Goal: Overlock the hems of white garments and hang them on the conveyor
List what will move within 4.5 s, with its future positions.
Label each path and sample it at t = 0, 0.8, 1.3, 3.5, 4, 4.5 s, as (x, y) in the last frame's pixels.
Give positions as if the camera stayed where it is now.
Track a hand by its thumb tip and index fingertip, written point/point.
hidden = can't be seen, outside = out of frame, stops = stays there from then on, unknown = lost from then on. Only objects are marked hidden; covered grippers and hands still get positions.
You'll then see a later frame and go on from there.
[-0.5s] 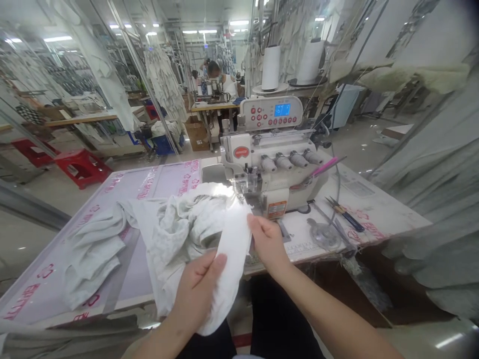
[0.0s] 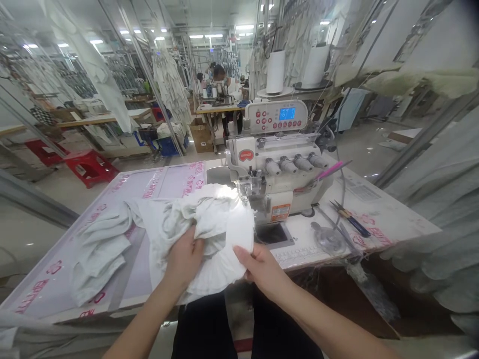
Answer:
white garment with elastic waistband: (191, 239) (186, 238) (188, 284) (191, 224) (203, 222) (192, 237)
left hand: (199, 236)/(202, 230) (230, 254)/(232, 250) unknown
right hand: (236, 247)/(239, 265) (237, 227)/(245, 238) (217, 231)/(231, 250) (251, 223)/(261, 238) (246, 196)/(262, 201) (241, 256)/(244, 272)

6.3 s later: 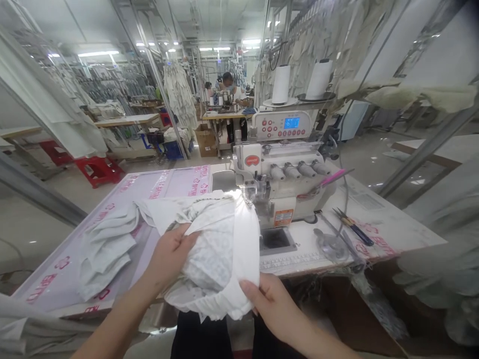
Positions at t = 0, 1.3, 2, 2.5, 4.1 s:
white garment with elastic waistband: (201, 249) (188, 239) (194, 234) (190, 238) (206, 252)
left hand: (199, 232)/(197, 243) (206, 218)/(213, 219) (202, 240)/(209, 238) (201, 287)/(199, 295) (203, 221)/(201, 217)
right hand: (243, 284)/(247, 307) (241, 231)/(249, 247) (241, 231)/(248, 247) (240, 230)/(251, 245) unknown

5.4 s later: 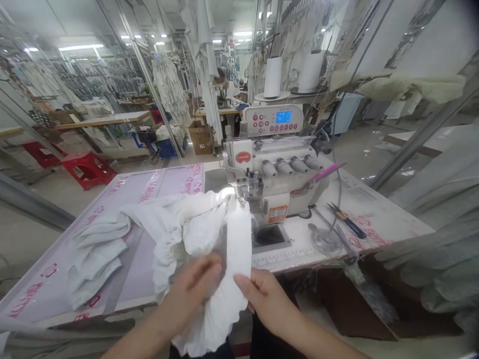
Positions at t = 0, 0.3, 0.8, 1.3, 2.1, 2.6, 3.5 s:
white garment with elastic waistband: (195, 249) (190, 248) (188, 230) (188, 220) (177, 221) (169, 221) (180, 240)
black-handled thread snips: (348, 221) (348, 221) (348, 221) (348, 221) (353, 219) (251, 224) (341, 216)
left hand: (222, 270)/(220, 270) (202, 237)/(202, 244) (196, 211)/(194, 213) (225, 228)/(237, 208) (211, 215)/(217, 213) (210, 237)/(214, 214) (166, 250)/(152, 235)
right hand: (236, 279)/(245, 303) (234, 281)/(243, 306) (232, 244)/(241, 264) (228, 253)/(226, 262) (360, 223)/(358, 220) (247, 225)/(251, 222) (333, 220)/(339, 219)

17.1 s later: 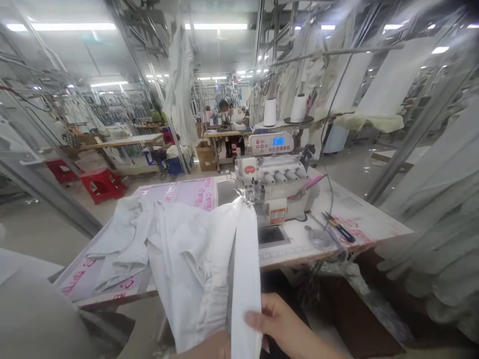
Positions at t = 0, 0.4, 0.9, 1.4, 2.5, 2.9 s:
white garment with elastic waistband: (195, 264) (196, 251) (202, 250) (200, 236) (198, 275) (197, 254)
right hand: (247, 323)/(244, 337) (247, 309)/(254, 330) (251, 293)/(251, 312) (246, 232)/(249, 244) (249, 320)/(252, 340) (252, 308)/(259, 331)

